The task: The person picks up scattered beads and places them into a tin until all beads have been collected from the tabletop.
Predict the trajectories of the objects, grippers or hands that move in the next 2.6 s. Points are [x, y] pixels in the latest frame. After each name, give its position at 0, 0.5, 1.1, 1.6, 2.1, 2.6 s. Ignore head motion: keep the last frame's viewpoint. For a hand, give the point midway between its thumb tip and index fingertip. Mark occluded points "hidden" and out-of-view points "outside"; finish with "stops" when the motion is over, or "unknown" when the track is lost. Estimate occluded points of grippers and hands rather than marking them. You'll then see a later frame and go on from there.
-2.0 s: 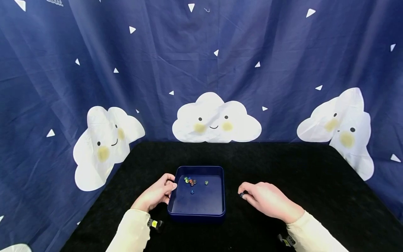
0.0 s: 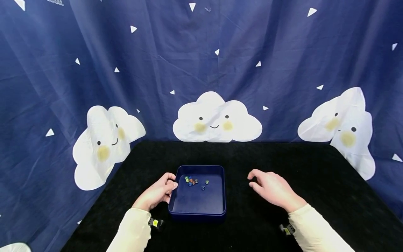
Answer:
blue glass bead: [261, 194] [261, 194] [262, 199] [253, 192] [232, 185] [221, 197]
right hand: [249, 183] [262, 193] [261, 200] [253, 193] [232, 186] [222, 188]

